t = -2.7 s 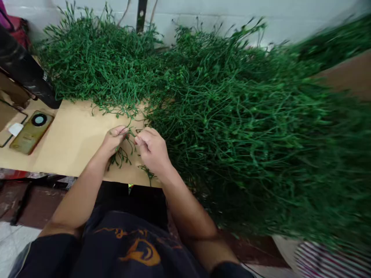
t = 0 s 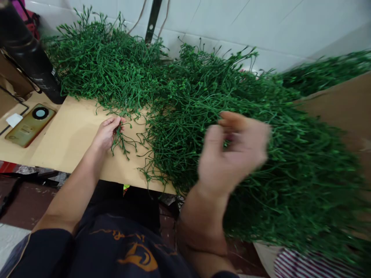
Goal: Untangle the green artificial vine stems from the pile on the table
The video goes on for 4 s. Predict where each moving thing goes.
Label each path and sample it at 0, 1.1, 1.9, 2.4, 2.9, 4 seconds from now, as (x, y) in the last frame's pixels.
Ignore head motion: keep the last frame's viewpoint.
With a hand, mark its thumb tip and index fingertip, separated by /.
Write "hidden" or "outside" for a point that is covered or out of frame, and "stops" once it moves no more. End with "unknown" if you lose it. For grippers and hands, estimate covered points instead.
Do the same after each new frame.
small bunch of green artificial vine stems: (121, 139) (116, 138) (122, 139) (125, 141) (129, 141) (130, 144)
left hand: (122, 117)/(122, 122) (112, 118)/(112, 119) (133, 121)/(133, 126) (134, 123)/(139, 127) (135, 124)/(139, 127) (135, 122)/(134, 129)
right hand: (204, 129)/(209, 115) (155, 144)/(146, 140) (122, 136)/(126, 140) (130, 130)/(126, 139) (128, 124)/(124, 140) (125, 128)/(123, 141)

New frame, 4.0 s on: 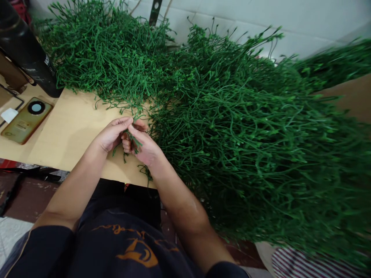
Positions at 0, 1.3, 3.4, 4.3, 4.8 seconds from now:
small bunch of green artificial vine stems: (130, 141) (117, 132) (117, 134) (119, 132) hidden
left hand: (136, 118)/(136, 126) (110, 109)/(110, 111) (110, 108)/(105, 110) (112, 106)/(108, 109) (100, 103)/(97, 108)
right hand: (125, 125)/(123, 139) (117, 141)/(125, 131) (225, 131)/(187, 114) (118, 139)/(120, 149) (130, 177)/(123, 184)

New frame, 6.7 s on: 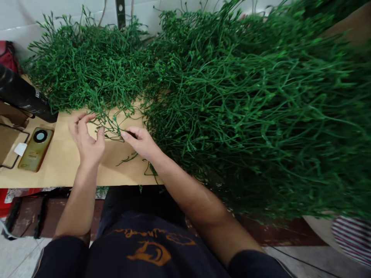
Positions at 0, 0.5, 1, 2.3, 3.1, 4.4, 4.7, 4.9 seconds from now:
tangled green artificial vine sprig: (112, 129) (115, 131) (119, 129) (121, 125) (117, 134) hidden hidden (127, 127)
left hand: (104, 130)/(96, 119) (105, 133)/(106, 133) (121, 139)/(117, 131) (130, 142)/(127, 148) (121, 151)/(122, 156) (228, 117)/(214, 109) (147, 115)/(148, 108) (124, 134)/(123, 128)
right hand: (118, 134)/(123, 141) (123, 129)/(127, 138) (123, 129)/(127, 133) (129, 122)/(130, 128) (126, 131)/(133, 134) unknown

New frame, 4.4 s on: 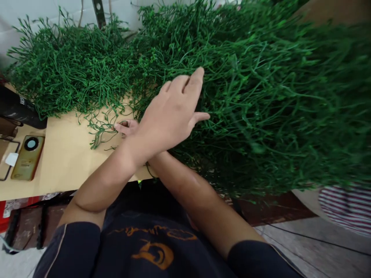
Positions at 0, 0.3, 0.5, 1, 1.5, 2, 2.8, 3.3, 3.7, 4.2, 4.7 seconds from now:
tangled green artificial vine sprig: hidden hidden (117, 126) (115, 126) (116, 126) (116, 131) (114, 128) (111, 124) (113, 125) (116, 127) (110, 127)
left hand: (207, 105)/(195, 99) (134, 112)/(134, 105) (115, 134)/(113, 128) (118, 130)/(113, 130) (110, 131)/(114, 131) (116, 139)/(118, 139) (116, 144)/(117, 151) (141, 150)/(141, 161) (155, 102)/(160, 88) (115, 131)/(115, 130) (119, 142)/(113, 150)

